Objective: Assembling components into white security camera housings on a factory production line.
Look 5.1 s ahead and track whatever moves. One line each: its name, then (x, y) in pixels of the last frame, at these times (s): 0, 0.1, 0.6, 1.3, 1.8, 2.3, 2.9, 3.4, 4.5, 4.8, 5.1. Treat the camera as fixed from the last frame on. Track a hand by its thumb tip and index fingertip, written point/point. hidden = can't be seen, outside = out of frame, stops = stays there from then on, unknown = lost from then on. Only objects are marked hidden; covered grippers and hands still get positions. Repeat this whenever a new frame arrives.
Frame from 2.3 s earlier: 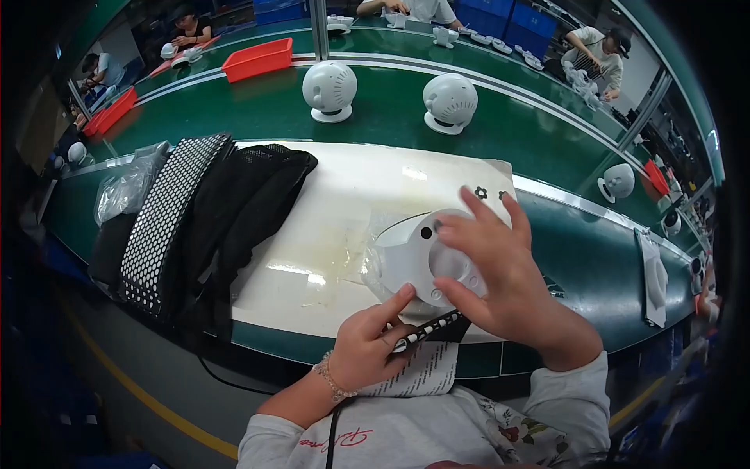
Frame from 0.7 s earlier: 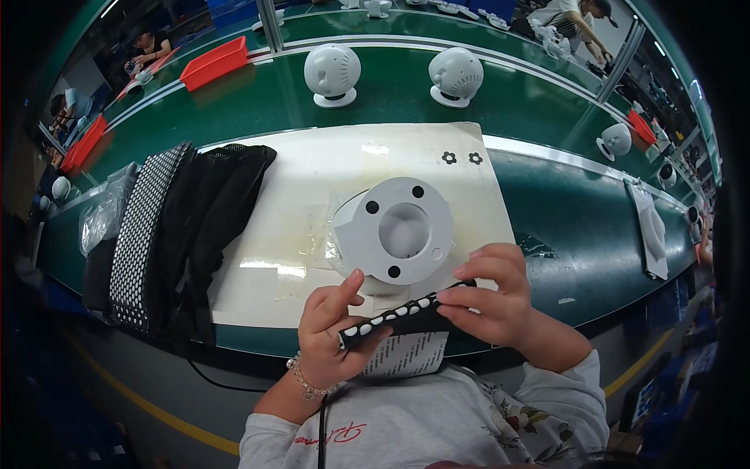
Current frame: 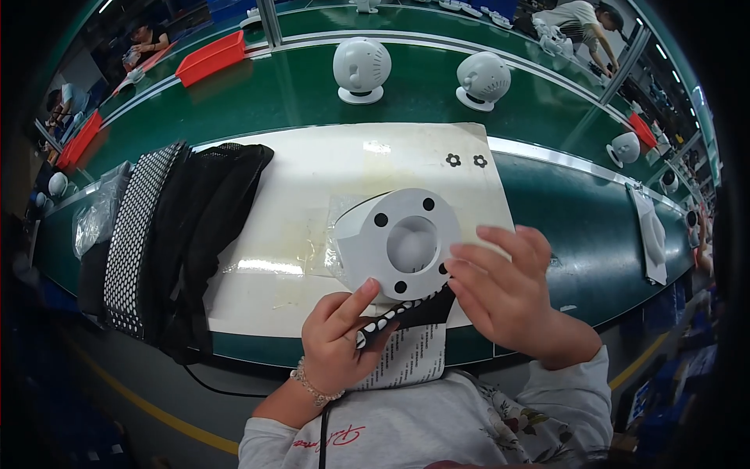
black adhesive pad sheet: (407, 313) (409, 313) (406, 327) (406, 328) (410, 318) (408, 314) (410, 318) (412, 321) (401, 317) stops
white round camera housing: (401, 244) (400, 243) (428, 177) (598, 103) stops
white round camera housing: (483, 80) (483, 80) (483, 80) (518, 86) (547, 106) (473, 77) (409, 77) (415, 65) (480, 63) stops
white round camera housing: (361, 69) (361, 69) (361, 69) (361, 69) (361, 69) (361, 69) (361, 69) (361, 69) (521, 78) (522, 88) (506, 115)
left hand: (385, 324)/(369, 320) (384, 323)/(369, 319) (379, 337)/(373, 329) (377, 339)/(372, 324) (383, 329)/(376, 321) (379, 326)/(377, 303) (385, 329)/(377, 324) (382, 334)/(377, 326) (373, 331)/(371, 306) (373, 329)/(371, 307) (369, 326)/(369, 307)
right hand: (464, 285)/(463, 276) (467, 287)/(465, 271) (465, 185)/(459, 163) (493, 113)/(496, 112) (536, 103)/(543, 101) (474, 89)/(469, 78) (419, 119)/(425, 98) (428, 98)/(435, 90) (484, 112)/(491, 107) (512, 84)/(516, 88) (499, 103)/(487, 100)

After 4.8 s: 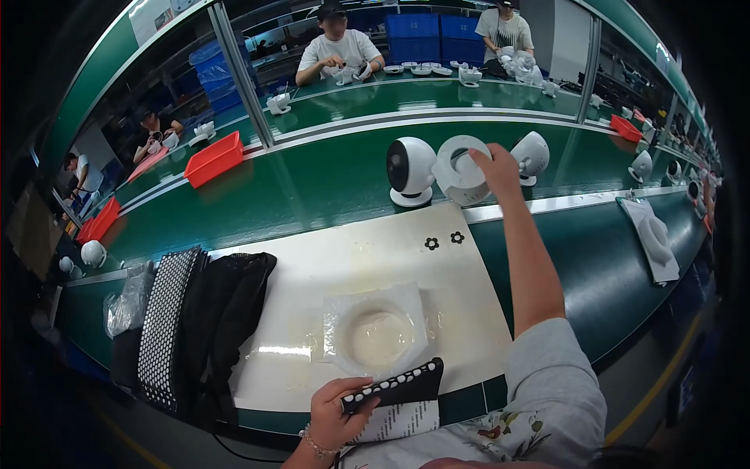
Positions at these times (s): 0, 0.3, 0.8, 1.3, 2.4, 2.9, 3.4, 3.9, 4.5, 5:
black adhesive pad sheet: (395, 387) (392, 386) (380, 402) (350, 390) (354, 390) (380, 389) (404, 384) stops
white round camera housing: (464, 170) (411, 237) (364, 340) (356, 342) (356, 342) (356, 342) (374, 339) (369, 340) (359, 344) (367, 344)
left hand: (372, 401)/(367, 384) (367, 399)/(364, 384) (360, 410)/(352, 397) (342, 406)/(323, 388) (347, 399)/(337, 405) (363, 395)/(352, 390) (378, 399)/(373, 393) (381, 398)/(374, 394) (382, 405)/(385, 393) (386, 400)/(384, 393)
right hand: (471, 153)/(477, 154) (441, 196)/(436, 192) (404, 310)/(411, 299) (407, 378)/(390, 344) (402, 377)/(402, 366) (413, 346)/(418, 316) (402, 301)/(394, 237) (404, 310)/(386, 277) (383, 336)/(366, 296) (411, 354)/(405, 337)

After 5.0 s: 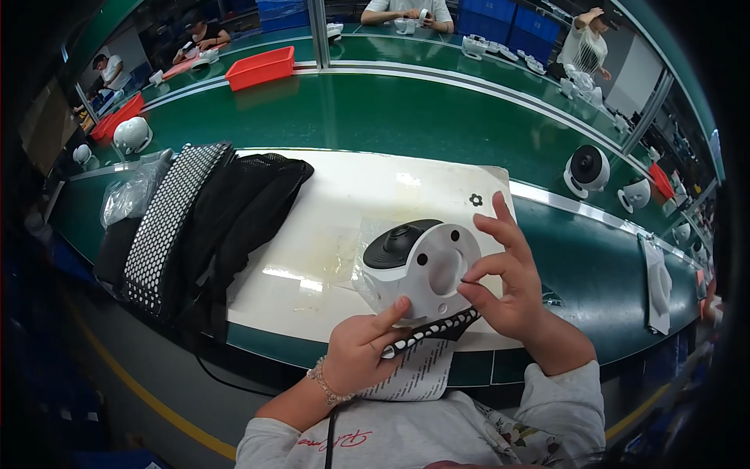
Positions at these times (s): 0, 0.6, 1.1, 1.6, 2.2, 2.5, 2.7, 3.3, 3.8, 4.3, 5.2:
black adhesive pad sheet: (431, 332) (424, 330) (415, 333) (419, 329) (423, 329) (424, 330) (425, 331) (422, 345) (417, 342) (421, 330) (428, 328)
white round camera housing: (420, 270) (429, 266) (440, 269) (442, 264) (452, 264) (453, 263) (451, 263) (476, 237) (542, 142) (626, 194) (626, 194)
left hand: (400, 344)/(404, 335) (401, 339)/(399, 329) (401, 339)/(396, 328) (399, 340)/(396, 325) (400, 338)/(395, 319) (400, 341)/(391, 330) (401, 343)/(389, 336) (395, 351)/(392, 339) (393, 351)/(389, 342) (396, 342)/(395, 330) (409, 338)/(404, 320)
right hand: (458, 294)/(460, 273) (442, 336)/(441, 303) (449, 330)/(451, 322) (455, 326)/(463, 324) (473, 294)/(475, 278) (467, 276)/(456, 262) (466, 281)/(455, 270) (500, 245)/(480, 234) (517, 174)/(517, 173) (449, 193)/(445, 191) (458, 194)/(454, 191)

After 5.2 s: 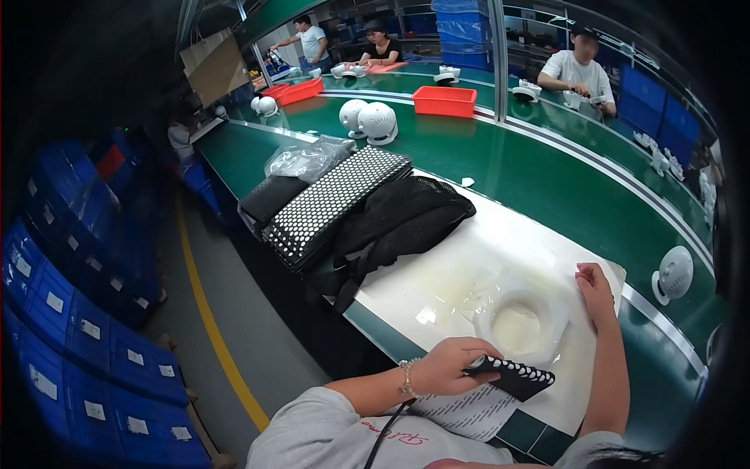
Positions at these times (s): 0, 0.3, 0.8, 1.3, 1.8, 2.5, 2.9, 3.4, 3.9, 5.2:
right hand: (581, 279)/(579, 276) (582, 282)/(582, 283) (580, 286)/(582, 285) (579, 287)/(582, 286) (581, 285)/(583, 285) (580, 287)/(582, 287) (582, 287)/(581, 290) (587, 284)/(582, 281) (592, 282)/(587, 262) (593, 280)/(589, 263)

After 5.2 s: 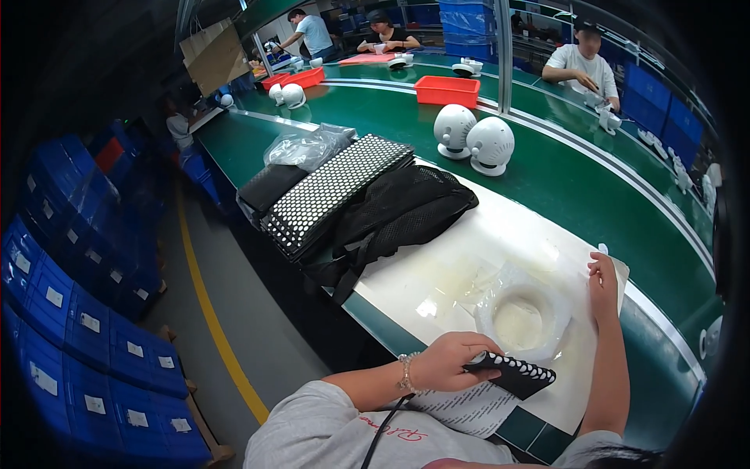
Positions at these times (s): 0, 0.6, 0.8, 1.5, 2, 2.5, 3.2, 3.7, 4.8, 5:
white round camera housing: (490, 145) (490, 145) (490, 145) (490, 145) (490, 145) (490, 145) (490, 145) (490, 145) (624, 210) (626, 210)
white round camera housing: (455, 130) (455, 130) (455, 130) (455, 130) (455, 130) (455, 130) (455, 130) (455, 130) (455, 130) (601, 185)
right hand: (596, 276)/(591, 258) (595, 276)/(593, 271) (595, 277)/(593, 273) (595, 277)/(593, 274) (598, 273)/(596, 272) (598, 274)/(594, 272) (596, 276)/(593, 278) (598, 280)/(595, 283) (577, 229)/(591, 222) (570, 227)/(584, 218)

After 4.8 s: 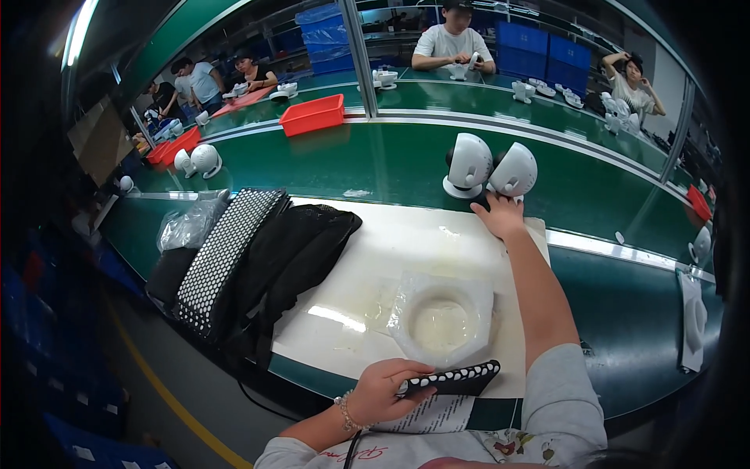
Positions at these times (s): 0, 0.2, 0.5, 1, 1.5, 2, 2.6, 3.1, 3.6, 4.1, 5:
white round camera housing: (512, 172) (515, 171) (523, 174) (540, 186) (571, 207) (594, 228) (621, 268) (626, 272) (621, 278) stops
white round camera housing: (468, 164) (471, 165) (492, 165) (512, 172) (537, 187) (560, 207) (588, 241) (597, 242) (577, 235) (446, 303) (445, 315)
left hand: (428, 391)/(426, 378) (427, 392)/(425, 379) (436, 390)/(437, 370) (437, 384)/(435, 368) (439, 385)/(436, 369) (439, 385)/(436, 369) (440, 385)/(436, 368) (441, 385)/(437, 369) (441, 385)/(439, 367) (440, 386)/(437, 369) (427, 390)/(430, 374)
right hand: (476, 204)/(489, 190) (467, 205)/(480, 189) (482, 199)/(494, 182) (509, 209)/(517, 197) (531, 224)/(539, 211) (550, 245)/(557, 229) (569, 281)/(582, 264) (577, 274)/(587, 269) (586, 257)/(579, 260) (504, 290)/(480, 287) (470, 299)/(460, 273)

